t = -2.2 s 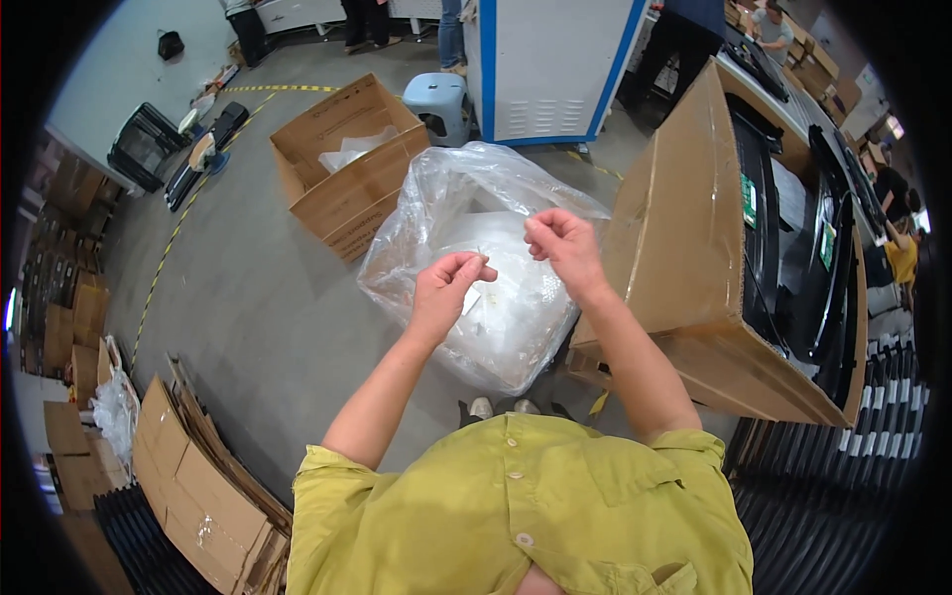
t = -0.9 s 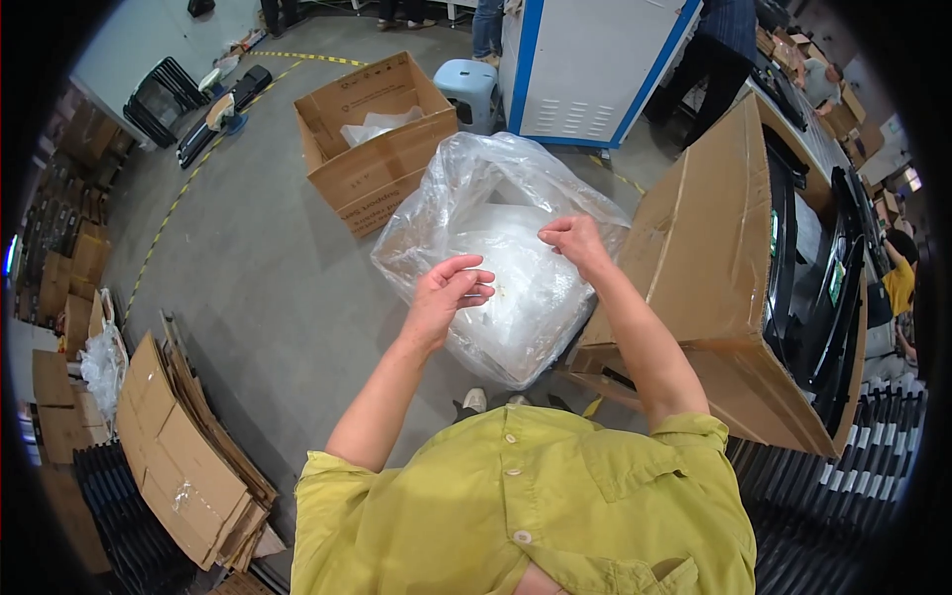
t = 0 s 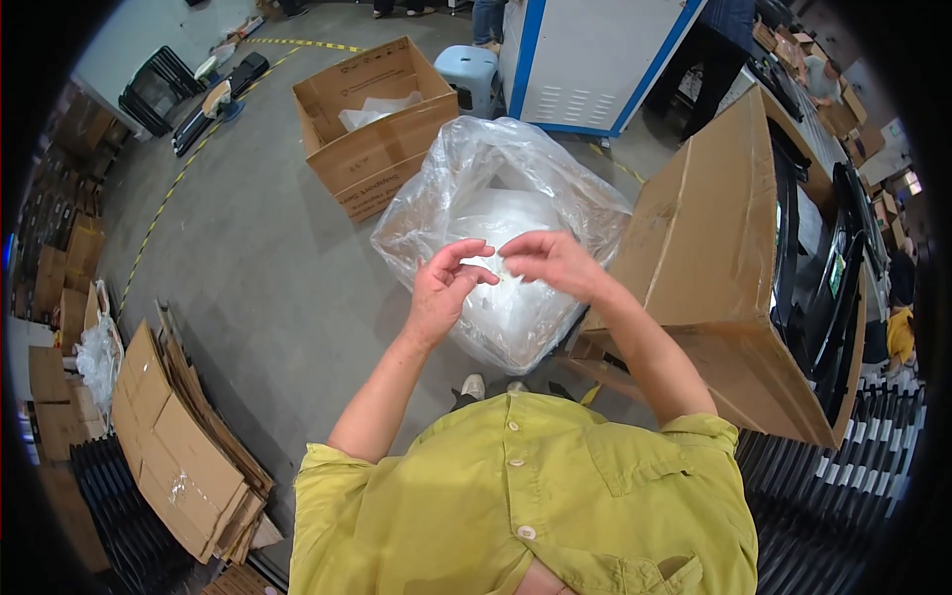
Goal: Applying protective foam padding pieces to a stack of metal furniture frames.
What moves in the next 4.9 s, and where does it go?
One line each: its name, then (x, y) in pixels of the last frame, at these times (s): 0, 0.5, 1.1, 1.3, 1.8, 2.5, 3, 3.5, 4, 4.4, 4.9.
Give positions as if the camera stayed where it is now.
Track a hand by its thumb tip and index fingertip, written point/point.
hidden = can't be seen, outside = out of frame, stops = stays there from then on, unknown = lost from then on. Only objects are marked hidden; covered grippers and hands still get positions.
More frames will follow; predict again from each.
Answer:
white foam sheet: hidden hidden outside outside outside outside outside (638, 581) (665, 572) stops
left hand: (478, 275)/(483, 244) (480, 349)/(481, 346) (645, 422)/(632, 420) (671, 467)/(664, 464) (673, 486)/(670, 481) (668, 513)/(665, 509) (705, 474)/(702, 472) (723, 468)/(720, 466) (739, 438)/(736, 436) (752, 420)/(748, 415) (757, 412)/(756, 410)
right hand: (510, 259)/(509, 261) (566, 386)/(573, 388) (648, 524)/(642, 523) (632, 564)/(626, 562) outside outside (580, 588)/(577, 587) (624, 568)/(624, 564) (676, 523)/(674, 520) (716, 483)/(717, 479) (676, 547)/(676, 548)

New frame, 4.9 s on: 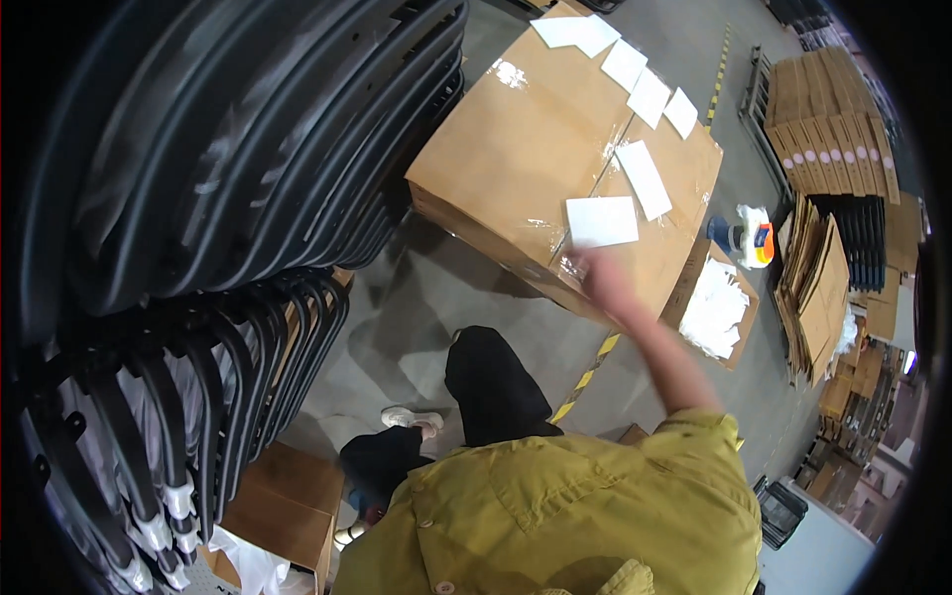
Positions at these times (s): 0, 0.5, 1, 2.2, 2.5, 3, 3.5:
white foam sheet: (601, 222) (583, 233) (554, 211) (342, 268) (293, 393) (224, 491) (217, 493)
left hand: (376, 490)/(372, 486) (362, 322)/(359, 305) (449, 213)/(475, 175) (359, 283)/(359, 271) (306, 403)/(298, 391) (182, 504)/(178, 495) (183, 503)/(177, 494)
right hand: (578, 284)/(565, 271) (598, 232)/(594, 224) (568, 201)/(569, 201) (479, 230)/(470, 205) (320, 377)/(309, 372) (226, 476)/(223, 473) (245, 480)/(243, 476)

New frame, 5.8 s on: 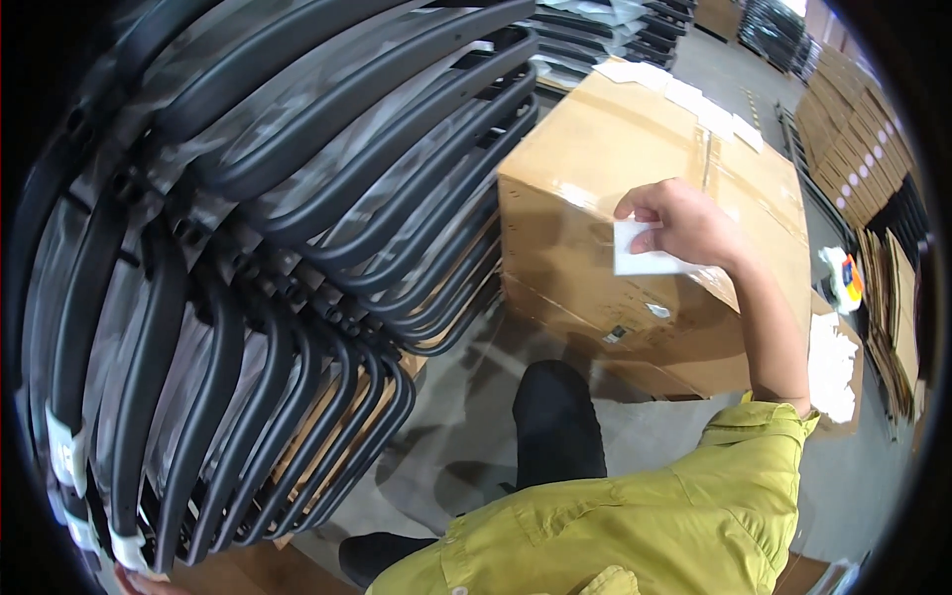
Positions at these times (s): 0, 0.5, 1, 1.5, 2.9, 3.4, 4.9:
white foam sheet: (649, 250) (313, 434) (264, 483) (265, 503) (141, 445) (134, 446) hidden
right hand: (641, 255)/(620, 211) (355, 374)/(342, 292) (343, 434)/(333, 429) (354, 464)/(302, 422) (190, 465)/(201, 466) (170, 472)/(196, 481) (757, 135)/(760, 129)

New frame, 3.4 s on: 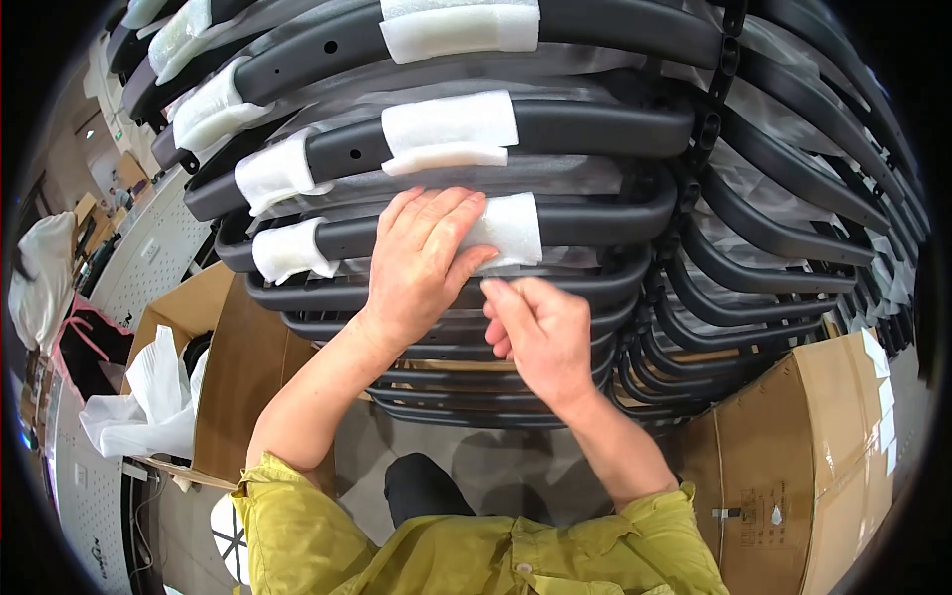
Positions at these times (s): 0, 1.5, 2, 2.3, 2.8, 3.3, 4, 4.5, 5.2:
white foam sheet: hidden (890, 455) (889, 463) hidden (681, 405) (495, 378) (371, 343) (356, 303) (364, 304)

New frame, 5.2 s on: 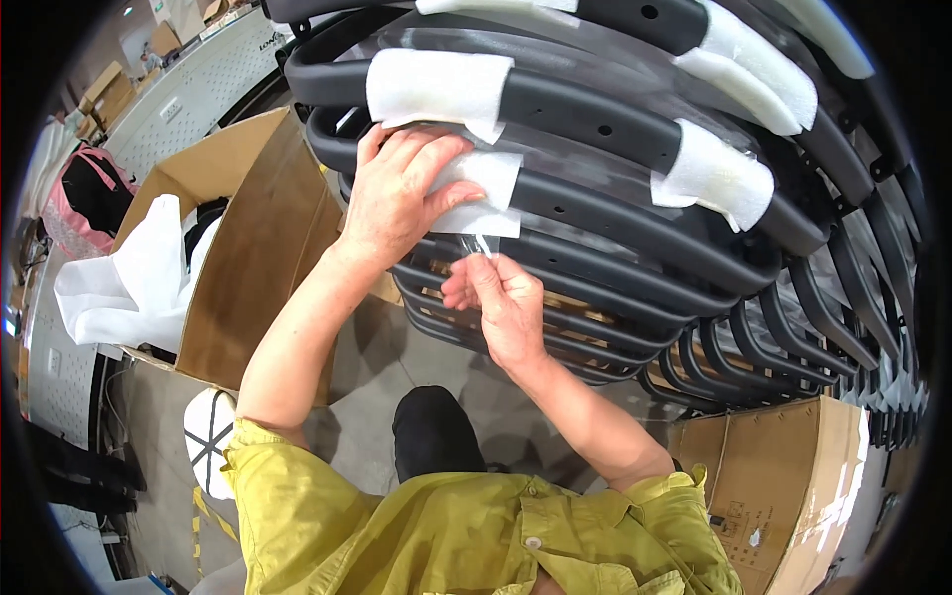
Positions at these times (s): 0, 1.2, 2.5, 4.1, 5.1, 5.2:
white foam sheet: (479, 193) (475, 187) (487, 172) (446, 172) stops
left hand: (476, 193)/(465, 145) (465, 190)/(466, 144) (462, 191)/(476, 148) (401, 193)/(436, 137) (625, 186)/(604, 174) (636, 189)/(608, 183)
right hand: (475, 258)/(455, 268) (510, 251)/(524, 229) (531, 160)/(539, 156) unknown

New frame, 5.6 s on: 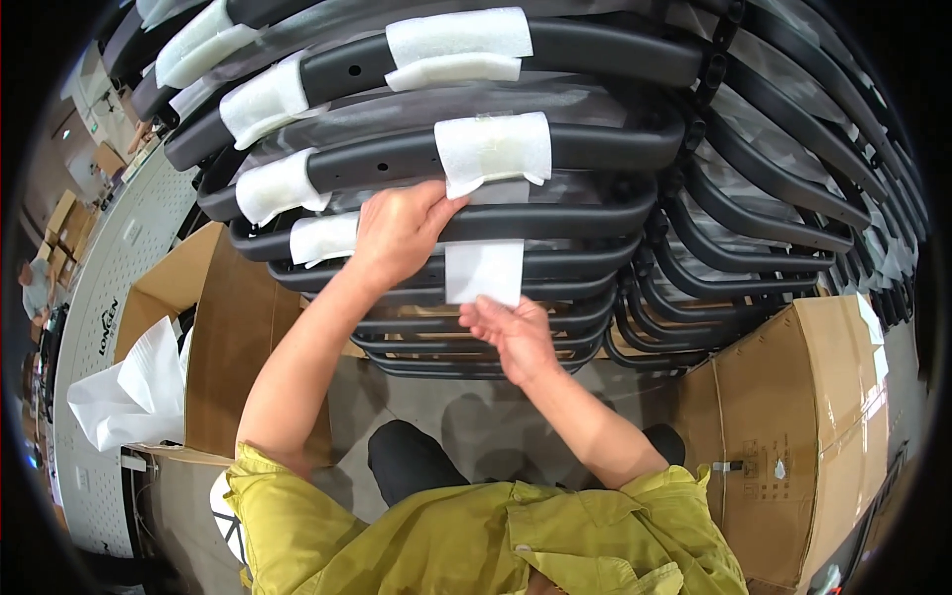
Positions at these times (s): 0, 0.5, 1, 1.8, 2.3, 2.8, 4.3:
white foam sheet: (485, 260) (494, 231) (495, 273) (499, 299) (509, 302) (493, 296) (510, 298)
left hand: (456, 207)/(443, 203) (483, 252)/(483, 213) (454, 312)/(436, 285) (515, 326)/(524, 334) (528, 332)/(530, 336) (518, 326)/(517, 327) (546, 333)/(552, 335)
right hand: (475, 304)/(468, 303) (493, 279)/(487, 274) (515, 330)/(507, 325) (572, 364)/(578, 340) (563, 368)/(566, 358) (571, 365)/(575, 351) (573, 356)/(578, 342)

